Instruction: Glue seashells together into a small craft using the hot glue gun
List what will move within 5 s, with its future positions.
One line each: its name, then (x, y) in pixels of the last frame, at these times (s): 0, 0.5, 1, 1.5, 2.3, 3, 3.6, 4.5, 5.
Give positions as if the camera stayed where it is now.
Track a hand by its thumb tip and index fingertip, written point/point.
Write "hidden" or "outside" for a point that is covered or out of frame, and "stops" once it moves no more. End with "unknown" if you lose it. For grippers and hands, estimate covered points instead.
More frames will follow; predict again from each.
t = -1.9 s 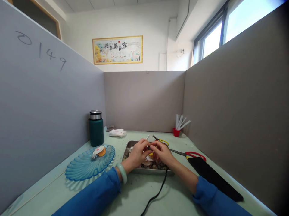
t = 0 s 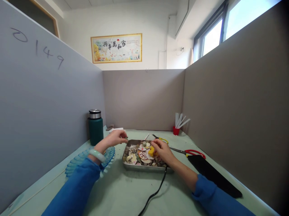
yellow hot glue gun: (152, 151) (152, 151) (152, 151) (153, 149) (154, 148) (156, 139) (159, 139) (156, 140) (155, 143)
small dark greenish shell piece: (126, 139) (116, 143) (105, 148) (95, 152) stops
round white shell with red spot: hidden hidden hidden hidden hidden (140, 146) (147, 145) (147, 147) (140, 144)
left hand: (128, 141)/(126, 138) (113, 143)/(113, 141) (103, 144)/(104, 143) (141, 151)/(141, 148) (140, 151)/(141, 152) (137, 145)/(139, 146) (145, 146)/(146, 147) (150, 146)/(147, 149) (142, 145)/(141, 145)
right hand: (153, 143)/(151, 144) (152, 144)/(151, 146) (152, 144)/(151, 148) (156, 150)/(156, 148) (157, 153)/(158, 150) (156, 140)/(155, 142) (153, 143)/(154, 141) (151, 147)/(151, 145) (151, 148)/(152, 149)

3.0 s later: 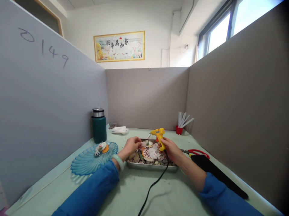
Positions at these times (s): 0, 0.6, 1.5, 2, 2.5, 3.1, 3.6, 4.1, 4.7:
round white shell with red spot: (143, 144) (150, 143) (150, 145) (143, 142) stops
left hand: (140, 143)/(142, 144) (148, 144)/(149, 144) (153, 144)/(150, 147) (144, 143)/(144, 142) stops
right hand: (160, 138)/(158, 140) (156, 141)/(157, 139) (154, 145)/(154, 143) (154, 146)/(155, 147) (154, 145)/(153, 147) unknown

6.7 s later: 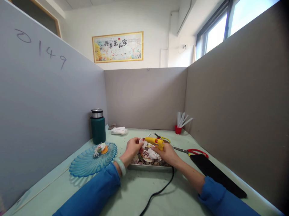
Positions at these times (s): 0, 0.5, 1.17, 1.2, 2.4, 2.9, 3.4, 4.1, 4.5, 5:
yellow hot glue gun: (157, 142) (159, 141) (153, 146) (153, 146) (154, 149) stops
round white shell with red spot: (143, 142) (142, 141) (139, 137) (138, 137) (143, 140) (147, 145) (148, 146) (150, 147) stops
left hand: (143, 144)/(143, 143) (144, 142)/(142, 141) (141, 138)/(139, 138) (141, 137)/(138, 137) (145, 141)/(144, 139) (149, 146)/(149, 145) (151, 145)/(151, 145) stops
right hand: (153, 147)/(153, 145) (155, 144)/(155, 147) (153, 150)/(156, 146) (153, 150)/(156, 146) (153, 134)/(152, 136) (153, 142)/(151, 143) (155, 139)/(153, 141) (154, 141)/(152, 142) (153, 141)/(151, 143) (152, 143)/(151, 144)

